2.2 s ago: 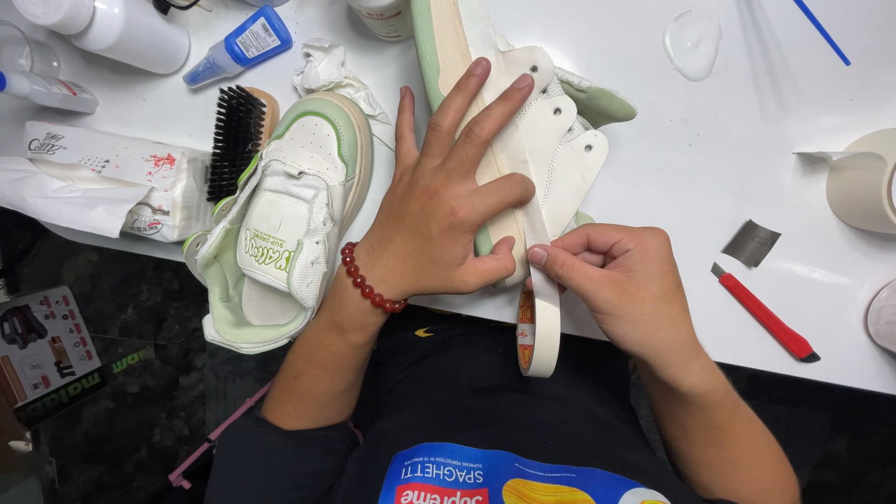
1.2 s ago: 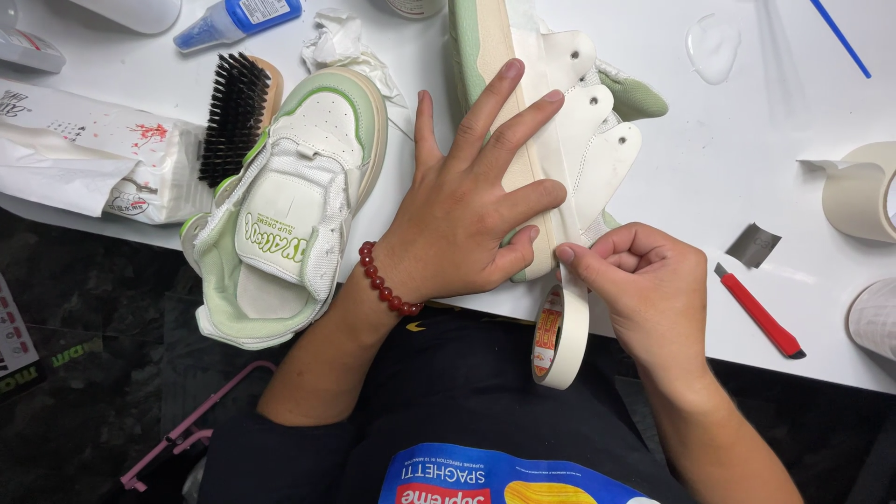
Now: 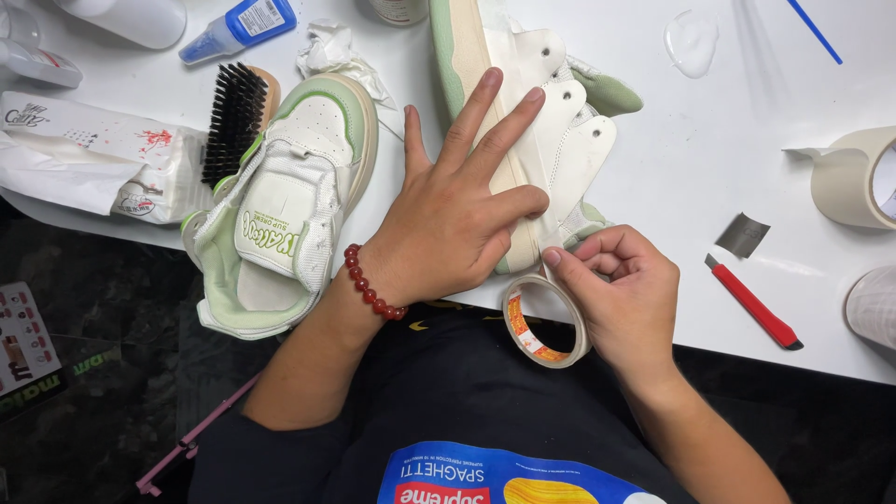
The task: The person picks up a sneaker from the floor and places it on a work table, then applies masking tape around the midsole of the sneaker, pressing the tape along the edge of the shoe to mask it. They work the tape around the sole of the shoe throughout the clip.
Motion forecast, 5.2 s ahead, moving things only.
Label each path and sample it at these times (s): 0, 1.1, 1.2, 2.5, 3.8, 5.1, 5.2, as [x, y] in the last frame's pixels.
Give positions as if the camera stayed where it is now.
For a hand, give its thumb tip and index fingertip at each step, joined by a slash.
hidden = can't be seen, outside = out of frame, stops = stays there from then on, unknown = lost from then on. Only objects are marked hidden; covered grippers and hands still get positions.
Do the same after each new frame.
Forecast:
white and green sneaker with masking tape: [518, 118] [515, 121] [516, 122] [514, 123] [517, 124] [533, 147] [534, 150]
narrow masking tape roll with orange core: [546, 321] [551, 319] [551, 318] [560, 331] [542, 317] [558, 354] [565, 359]
left hand: [506, 221]/[521, 217] [518, 233]/[528, 233] [527, 239]/[528, 236] [519, 280]/[521, 236] [527, 268]/[533, 250] [553, 293]/[540, 269] [554, 304]/[543, 272]
right hand: [555, 251]/[569, 254] [557, 258]/[566, 257] [556, 259]/[568, 258] [557, 266]/[571, 265] [552, 260]/[569, 255] [569, 292]/[590, 282] [573, 298]/[595, 284]

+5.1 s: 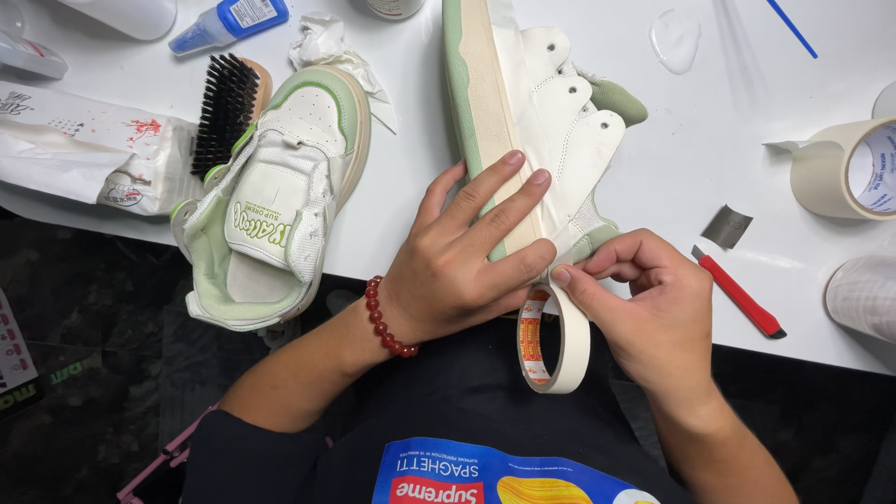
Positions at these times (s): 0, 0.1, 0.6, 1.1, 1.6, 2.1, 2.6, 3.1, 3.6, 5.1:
white and green sneaker with masking tape: [532, 129] [534, 131] [544, 171] [545, 172] [542, 183] [542, 184] [548, 188] [543, 190] [536, 192] [528, 199]
narrow masking tape roll with orange core: [553, 336] [561, 340] [584, 378] [576, 387] [590, 395] [608, 431] [592, 419] [563, 400] [592, 399] [584, 410]
left hand: [550, 274]/[538, 248] [551, 283]/[542, 249] [561, 321]/[558, 262] [563, 312]/[550, 284] [564, 342]/[556, 270] [557, 345]/[562, 281] [559, 352]/[562, 294] [552, 351]/[554, 289] [540, 361]/[545, 297] [536, 350]/[510, 305]
right hand: [564, 275]/[584, 266] [569, 280]/[590, 267] [590, 302]/[602, 282] [586, 304]/[609, 289] [602, 309]/[621, 292] [605, 323]/[625, 315] [592, 327]/[609, 314] [585, 324]/[601, 294] [585, 331]/[584, 296] [594, 454]/[609, 340]

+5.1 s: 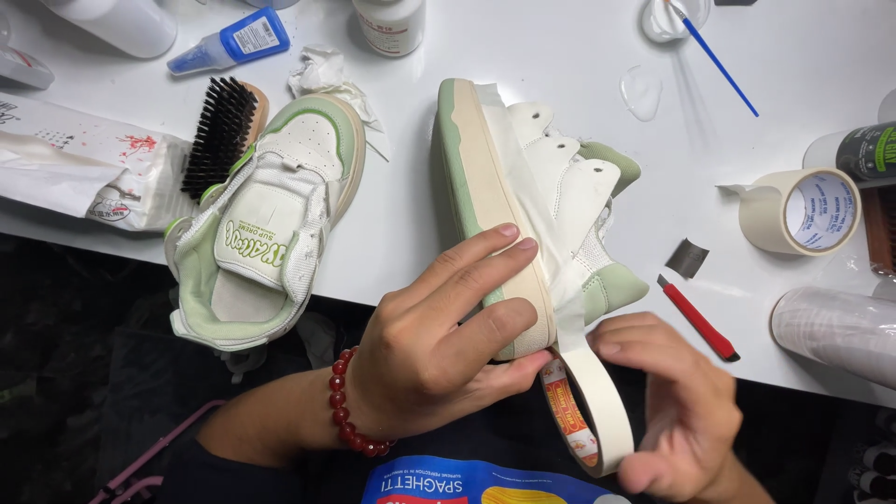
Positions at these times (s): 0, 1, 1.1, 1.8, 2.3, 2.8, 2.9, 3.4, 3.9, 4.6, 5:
white and green sneaker with masking tape: [535, 217] [569, 280] [572, 281] [565, 272] [557, 274] [552, 280] [552, 279] [543, 280] [547, 279] [543, 282] [536, 277]
narrow masking tape roll with orange core: [585, 410] [691, 452] [695, 456] [667, 432] [671, 459] [669, 460] [669, 458] [655, 452] [670, 443] [683, 465] [664, 439]
left hand: [540, 355]/[521, 312] [593, 442]/[560, 315] [602, 450]/[565, 335] [590, 379]/[563, 320] [563, 388]/[547, 343] [536, 388]/[557, 352] [535, 387]/[555, 351] [544, 395]/[517, 336] [546, 395]/[527, 336] [529, 402]/[522, 340] [541, 406]/[513, 336]
right hand: [597, 450]/[605, 346] outside/[630, 455] outside/[627, 458] [728, 422]/[654, 417] [682, 499]/[715, 427] [666, 502]/[729, 433] [660, 500]/[717, 436] [670, 496]/[705, 436] [687, 474]/[699, 423] [664, 493]/[729, 447] [675, 469]/[706, 418]

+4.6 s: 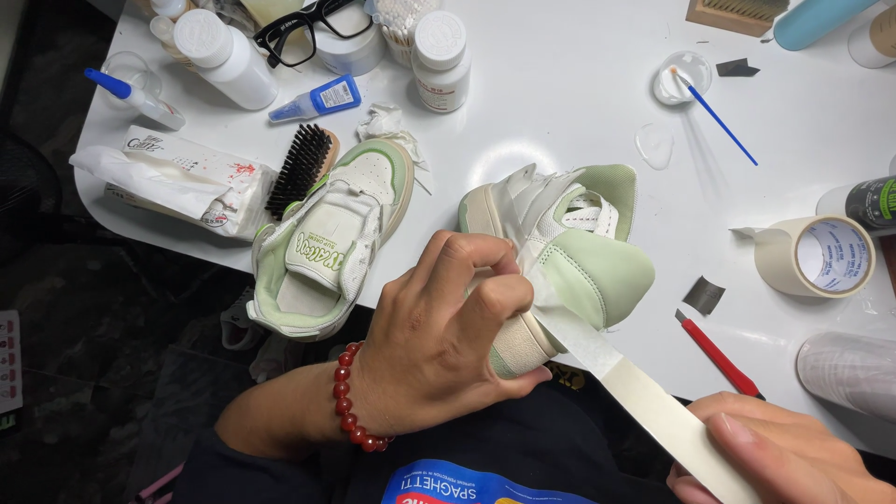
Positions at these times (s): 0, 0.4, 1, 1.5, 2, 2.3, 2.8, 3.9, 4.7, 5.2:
white and green sneaker with masking tape: [552, 260] [545, 255] [544, 253] [540, 248] [571, 269] [576, 274] [577, 274] [558, 253] [560, 226] [569, 232]
narrow masking tape roll with orange core: [680, 437] [669, 436] [654, 426] [642, 415] [615, 429] [629, 445] [616, 439] [605, 409] [589, 388] [603, 383]
left hand: [539, 375]/[533, 298] [549, 378]/[525, 293] [546, 379]/[542, 297] [542, 366]/[525, 279] [556, 375]/[568, 323] [564, 375]/[568, 343] [561, 382]/[567, 349] [536, 367]/[544, 317] [536, 330]/[547, 272] [552, 328]/[562, 265]
right hand: [667, 475]/[716, 406] [683, 472]/[705, 409] [649, 446]/[677, 390] [621, 453]/[652, 374] [631, 402]/[590, 372] [602, 398]/[595, 419] [583, 390]/[578, 412] [557, 358]/[563, 381] [560, 311]/[546, 326] [567, 303]/[565, 319]

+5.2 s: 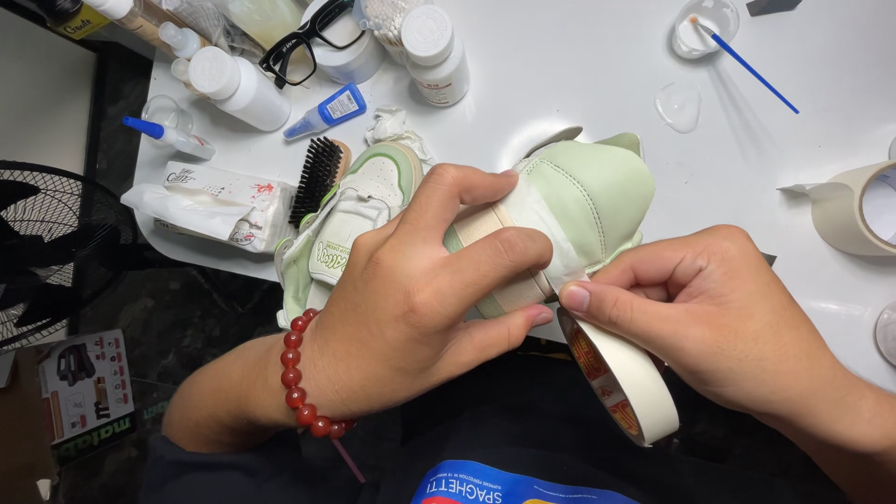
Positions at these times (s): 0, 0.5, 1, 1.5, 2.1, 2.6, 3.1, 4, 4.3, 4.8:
white and green sneaker with masking tape: [549, 221] [552, 217] [545, 213] [546, 214] [543, 196] [542, 177] [544, 169] [533, 163] [535, 164] [527, 168]
narrow masking tape roll with orange core: [619, 378] [601, 374] [598, 391] [588, 368] [574, 348] [569, 319] [599, 295] [599, 293] [595, 293] [569, 312]
left hand: [541, 322]/[540, 256] [531, 314]/[553, 256] [531, 307]/[544, 245] [526, 307]/[549, 252] [520, 288]/[541, 233] [505, 269]/[556, 219] [500, 257]/[523, 188] [495, 244]/[527, 179] [497, 247]/[535, 186] [486, 246]/[520, 197]
right hand: [574, 296]/[577, 313] [564, 284]/[568, 307] [571, 294]/[571, 326] [555, 281]/[563, 307] [560, 265]/[566, 285] [585, 239]/[569, 257] [588, 354]/[625, 265] [582, 303]/[612, 244] [576, 304]/[586, 226] [598, 267]/[552, 244]

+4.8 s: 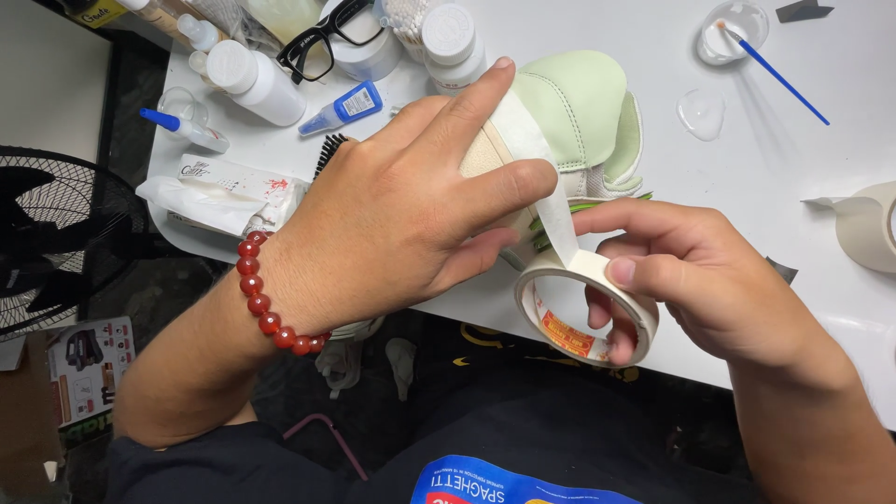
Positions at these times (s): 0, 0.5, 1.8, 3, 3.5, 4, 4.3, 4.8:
narrow masking tape roll with orange core: [585, 309] [582, 310] [597, 291] [595, 293] [596, 302] [568, 301] [583, 317] [582, 303]
left hand: [501, 238]/[538, 186] [500, 248]/[545, 203] [509, 221]/[545, 164] [500, 221]/[517, 149] [499, 223]/[527, 173] [495, 221]/[511, 146] [498, 223]/[519, 157] [500, 223]/[525, 173]
right hand: [616, 263]/[568, 240] [585, 240]/[568, 251] [568, 207]/[575, 233] [567, 214]/[576, 228] [575, 225]/[587, 235] [555, 221]/[564, 238] [563, 229]/[576, 257] [558, 215]/[573, 246]

